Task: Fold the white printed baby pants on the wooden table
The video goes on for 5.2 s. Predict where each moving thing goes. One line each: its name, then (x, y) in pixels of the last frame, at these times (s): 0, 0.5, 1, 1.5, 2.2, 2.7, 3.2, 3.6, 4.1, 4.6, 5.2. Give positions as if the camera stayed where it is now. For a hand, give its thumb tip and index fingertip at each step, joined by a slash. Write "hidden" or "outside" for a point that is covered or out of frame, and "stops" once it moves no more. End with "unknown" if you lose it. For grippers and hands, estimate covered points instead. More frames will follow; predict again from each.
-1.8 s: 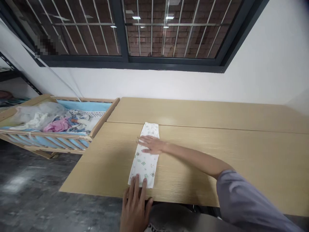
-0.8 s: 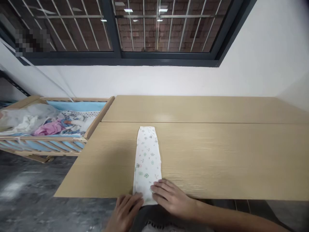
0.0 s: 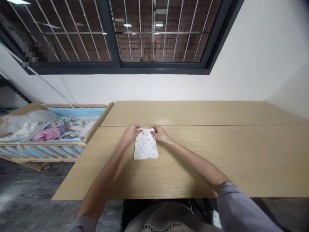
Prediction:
white printed baby pants: (146, 144) (146, 143) (145, 145) (145, 145) (148, 144) (148, 143) (148, 143) (152, 142) (153, 139) (151, 143) (150, 144)
left hand: (141, 131)/(141, 130) (147, 151)/(143, 146) (150, 166)/(145, 157) (141, 163)/(143, 159) (139, 150)/(139, 151) (142, 137)/(139, 133) (150, 147)/(144, 136) (141, 154)/(138, 140) (147, 144)/(149, 141) (146, 146)/(143, 144) (160, 162)/(153, 151)
right hand: (151, 132)/(150, 130) (148, 137)/(144, 129) (141, 148)/(135, 142) (145, 141)/(142, 134) (159, 149)/(157, 148) (154, 136)/(153, 131) (148, 149)/(147, 136) (159, 150)/(158, 133) (160, 144)/(157, 137) (153, 135)/(154, 129) (149, 151)/(141, 142)

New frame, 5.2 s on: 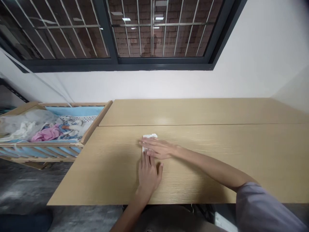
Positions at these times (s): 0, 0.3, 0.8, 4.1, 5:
white printed baby pants: (150, 145) (150, 145) (150, 145) (157, 151) (157, 155)
left hand: (160, 165)/(153, 153) (159, 168)/(153, 155) (150, 155)/(143, 152) (145, 128)/(142, 126) (188, 187)/(186, 190)
right hand: (149, 153)/(140, 144) (151, 153)/(142, 146) (150, 139)/(147, 132) unknown

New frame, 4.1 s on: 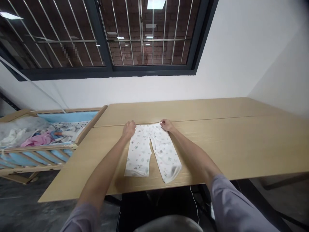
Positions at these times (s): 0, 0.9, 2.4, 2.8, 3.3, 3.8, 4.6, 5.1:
white printed baby pants: (150, 147) (150, 150) (138, 153) (138, 153) (138, 153) (144, 154) (144, 141) (144, 143)
left hand: (138, 127)/(135, 125) (178, 172)/(177, 176) (143, 202)/(140, 184) (144, 201)/(141, 184) (135, 190)/(136, 180) (129, 181)/(140, 173) (148, 152)/(142, 145) (148, 162)/(143, 154)

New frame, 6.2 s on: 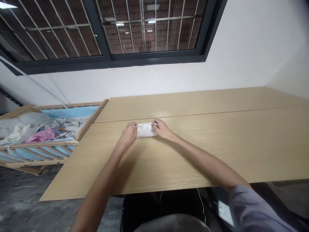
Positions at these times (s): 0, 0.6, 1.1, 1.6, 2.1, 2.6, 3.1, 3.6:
white printed baby pants: (146, 130) (147, 128) (147, 129) (149, 128) (151, 132) (148, 135) stops
left hand: (136, 127)/(138, 128) (146, 126)/(143, 120) unknown
right hand: (153, 125)/(152, 126) (150, 125)/(148, 121) (150, 135)/(149, 125) (154, 134)/(150, 125) (150, 123)/(154, 116) (144, 130)/(140, 126) (146, 136)/(140, 130) (150, 121)/(149, 119)

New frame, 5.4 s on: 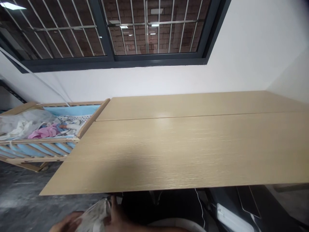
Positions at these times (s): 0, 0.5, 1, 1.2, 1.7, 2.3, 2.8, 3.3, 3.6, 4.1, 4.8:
white printed baby pants: (95, 217) (50, 223) (132, 165) (141, 158) (151, 147) (151, 145) (149, 145) (136, 152) (134, 153) (135, 149) (135, 149)
right hand: (103, 230)/(104, 203) outside/(88, 216) (158, 141)/(155, 139) (163, 128)/(161, 128) (164, 120)/(163, 119) (163, 119)/(164, 120) (159, 115)/(159, 115) (138, 117)/(139, 116) (127, 127)/(128, 121) (131, 147)/(126, 139) (138, 181)/(130, 169)

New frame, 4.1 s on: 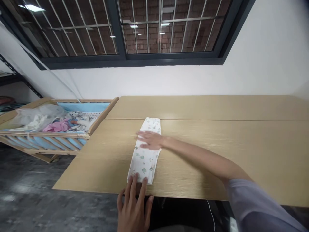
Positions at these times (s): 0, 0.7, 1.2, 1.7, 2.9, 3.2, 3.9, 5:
white printed baby pants: (146, 152) (146, 152) (156, 154) (154, 137) (153, 139) (153, 137) (156, 136) (159, 135)
left hand: (145, 196)/(146, 180) (137, 190)/(140, 179) (139, 187)/(152, 179) (147, 121)/(150, 121) (155, 161)/(153, 153) (144, 152)/(146, 151) (147, 129)/(148, 131) (159, 142)/(152, 129)
right hand: (141, 148)/(135, 138) (149, 184)/(140, 170) (169, 183)/(160, 177) (156, 124)/(158, 123) (151, 132)/(147, 123) (162, 152)/(159, 147) (165, 128)/(163, 128) (165, 134)/(165, 124)

